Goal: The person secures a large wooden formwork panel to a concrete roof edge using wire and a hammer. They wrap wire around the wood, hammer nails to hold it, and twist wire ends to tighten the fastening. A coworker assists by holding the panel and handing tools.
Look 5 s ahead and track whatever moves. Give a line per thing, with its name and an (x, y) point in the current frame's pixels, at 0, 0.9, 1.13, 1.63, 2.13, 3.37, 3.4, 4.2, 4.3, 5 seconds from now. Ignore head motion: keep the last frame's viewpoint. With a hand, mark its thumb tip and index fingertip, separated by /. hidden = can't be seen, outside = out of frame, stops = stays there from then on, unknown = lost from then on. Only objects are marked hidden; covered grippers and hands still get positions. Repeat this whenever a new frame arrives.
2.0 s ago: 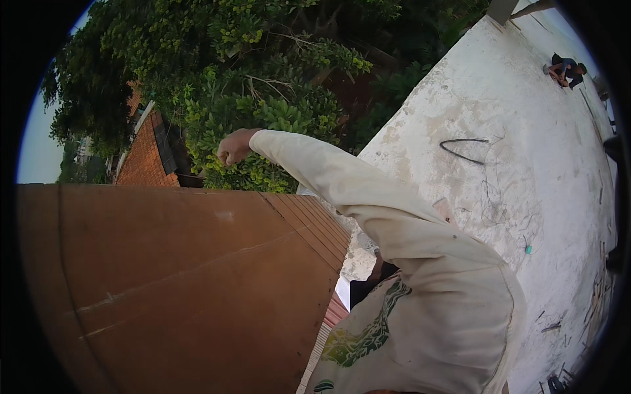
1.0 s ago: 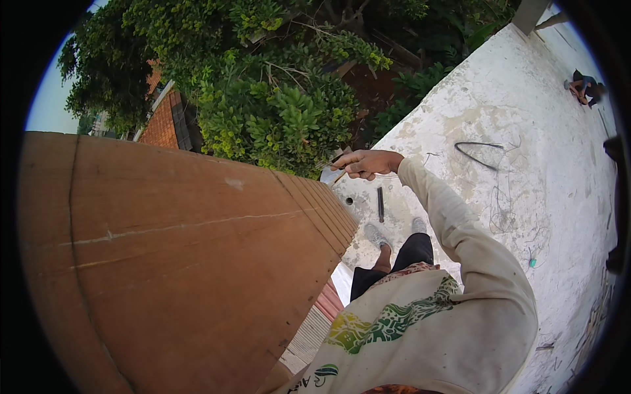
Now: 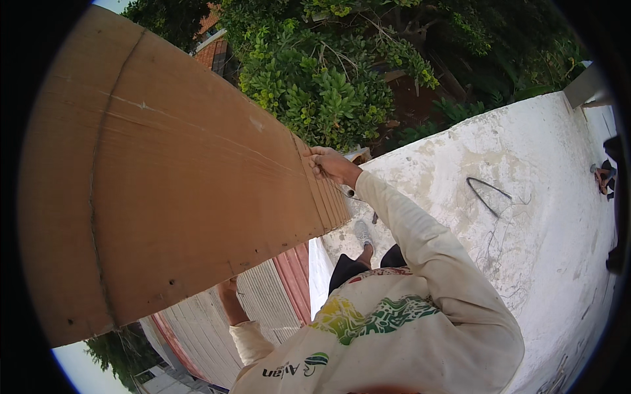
thin metal tie wire: (310, 187) (310, 215) (270, 278) (211, 295) (311, 203) (308, 233) (308, 233) (304, 237) stops
left hand: (218, 258)/(223, 260) (244, 256)/(245, 255) (239, 266)/(242, 262) (209, 295)/(209, 290) (267, 260)/(272, 257) (288, 246)/(290, 242) (290, 246)/(292, 242) (297, 245)/(301, 243) (297, 245)/(300, 242) (298, 241)/(303, 246)
right hand: (311, 157)/(304, 156) (309, 212)/(305, 211) (315, 212)/(309, 208) (318, 173)/(311, 170) (316, 202)/(311, 202) (305, 227)/(307, 223) (306, 227)/(307, 223) (302, 228)/(305, 225) (301, 228)/(304, 226) (305, 239)/(308, 239)

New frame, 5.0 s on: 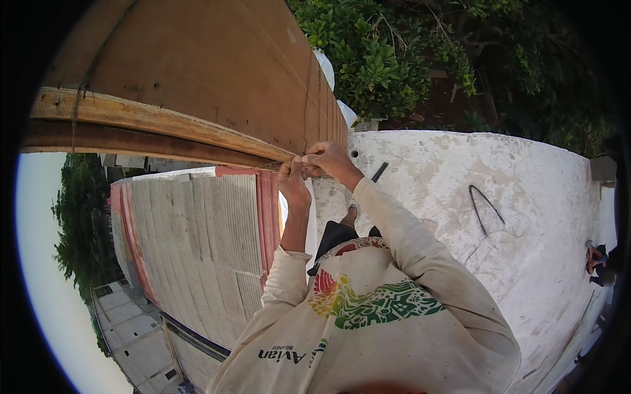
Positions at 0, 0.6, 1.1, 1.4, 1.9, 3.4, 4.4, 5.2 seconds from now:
thin metal tie wire: (301, 158) (299, 156) (294, 145) (289, 147) (286, 152) (282, 151) (286, 149) (291, 130)
left hand: (296, 157)/(300, 164) (299, 162)/(299, 162) (281, 165)/(285, 166) (280, 169)/(283, 170) (277, 177)/(282, 177) (275, 175)/(278, 186) (283, 173)/(289, 178) (280, 170)/(279, 168)
right hand: (305, 156)/(307, 159) (309, 157)/(310, 156) (303, 164)/(304, 163) (300, 166)/(300, 165) (304, 173)/(308, 175) (303, 170)/(306, 167) (300, 174)/(300, 169) (298, 168)/(303, 162)

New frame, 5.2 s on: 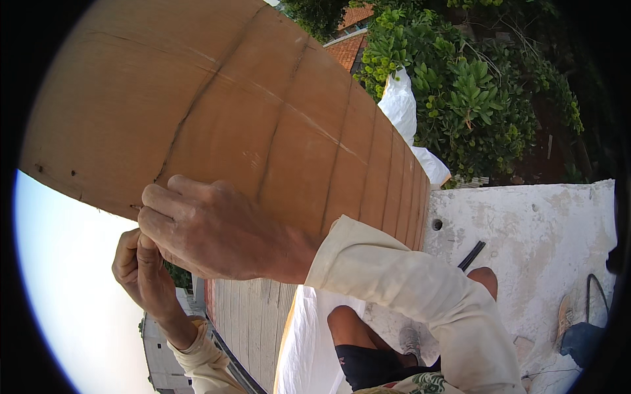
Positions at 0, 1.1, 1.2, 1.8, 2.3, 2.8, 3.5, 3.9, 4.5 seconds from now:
thin metal tie wire: (170, 153) (140, 238) (142, 234) (167, 175) (178, 169) (179, 182) (177, 174) (185, 129) (157, 67)
left hand: (141, 238)/(152, 234) (174, 205)/(173, 202) (176, 203)/(170, 199) (162, 193)/(154, 187) (166, 191)/(165, 186) (169, 200)/(168, 186) (169, 199)/(171, 182) (193, 185)/(210, 161) (222, 215)/(222, 188)
right hand: (158, 243)/(167, 230) (182, 203)/(173, 203) (183, 197)/(175, 199) (184, 189)/(181, 188) (195, 181)/(183, 187) (184, 193)/(184, 197) (171, 194)/(192, 194) (173, 196)/(217, 194) (184, 188)/(194, 133)

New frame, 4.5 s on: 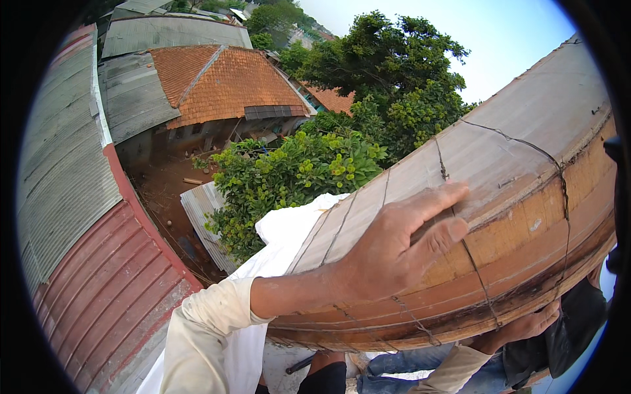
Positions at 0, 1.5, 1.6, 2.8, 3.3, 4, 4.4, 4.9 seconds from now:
thin metal tie wire: (560, 177) (552, 193) (552, 193) (542, 200) (533, 202) (540, 199) (555, 191) (560, 193)
left hand: (456, 222)/(452, 181) (457, 120)/(456, 119) (458, 120)/(456, 119) (452, 117)/(452, 122) (446, 120)/(451, 120) (449, 121)/(454, 117) (461, 115)/(449, 126) (458, 116)/(453, 113)
right hand: (554, 300)/(552, 290) (554, 312)/(542, 309) (553, 313)/(542, 310) (550, 315)/(543, 309) (552, 312)/(540, 313) (554, 313)/(541, 312) (550, 311)/(546, 306) (553, 313)/(544, 307)

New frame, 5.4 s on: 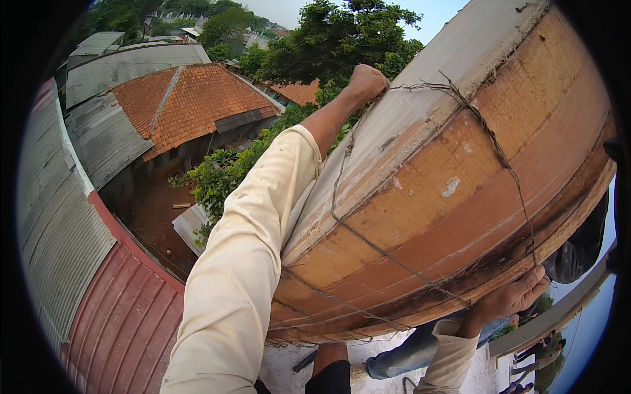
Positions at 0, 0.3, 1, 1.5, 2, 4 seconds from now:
thin metal tie wire: (488, 133) (465, 163) (522, 208) (510, 183) (541, 267) (554, 234)
left hand: (388, 80)/(385, 84) (324, 24)/(324, 26) (413, 67)/(418, 43) (403, 26)/(395, 12) (550, 268)/(557, 246) (564, 221)/(559, 223)
right hand: (542, 272)/(526, 273) (534, 269)/(516, 272) (538, 249)/(521, 254) (536, 235)/(524, 246) (533, 241)/(544, 242) (534, 249)/(534, 232)

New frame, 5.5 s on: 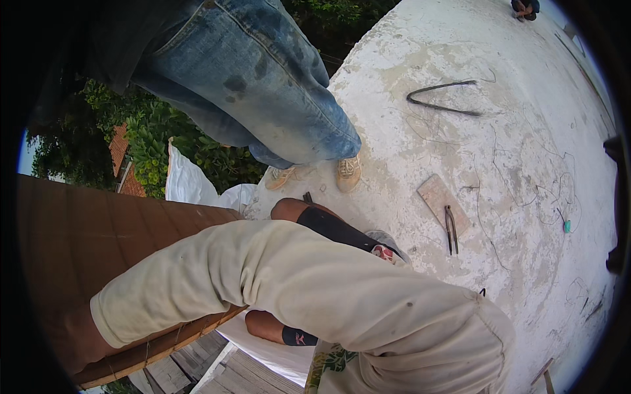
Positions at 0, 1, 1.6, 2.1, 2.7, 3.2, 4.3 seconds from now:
steel pincers: (451, 229) (451, 225) (450, 210) (367, 180) hidden hidden hidden

